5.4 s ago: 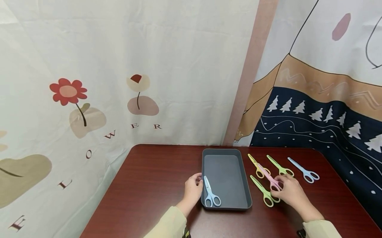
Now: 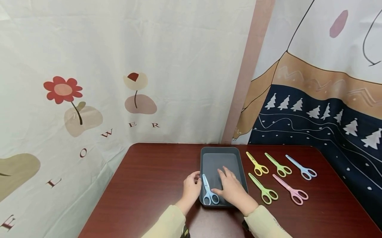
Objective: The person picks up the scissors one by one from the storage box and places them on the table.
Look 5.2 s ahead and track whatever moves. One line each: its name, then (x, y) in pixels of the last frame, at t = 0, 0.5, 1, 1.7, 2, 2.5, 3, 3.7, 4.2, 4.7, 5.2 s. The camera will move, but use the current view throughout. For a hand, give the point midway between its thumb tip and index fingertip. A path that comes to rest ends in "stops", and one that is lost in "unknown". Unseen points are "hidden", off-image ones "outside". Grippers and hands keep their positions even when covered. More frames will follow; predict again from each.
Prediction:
light blue scissors: (208, 191) (208, 191) (207, 189) (210, 187) (213, 188) (214, 188) (217, 187) (224, 181) (229, 177) (238, 171) (250, 170)
right hand: (210, 180) (203, 186) (201, 192) (206, 197) (209, 196) (211, 196) (214, 194) (221, 188) (225, 184) (235, 178) (247, 177)

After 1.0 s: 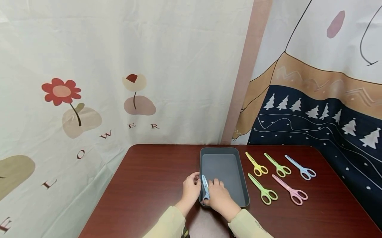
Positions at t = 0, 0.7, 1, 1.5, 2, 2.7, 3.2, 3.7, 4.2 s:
light blue scissors: (207, 190) (210, 188) (213, 188) (214, 189) (217, 187) (224, 182) (229, 177) (237, 172) (250, 171)
right hand: (201, 193) (206, 198) (209, 197) (211, 197) (213, 195) (221, 189) (225, 184) (234, 179) (246, 177)

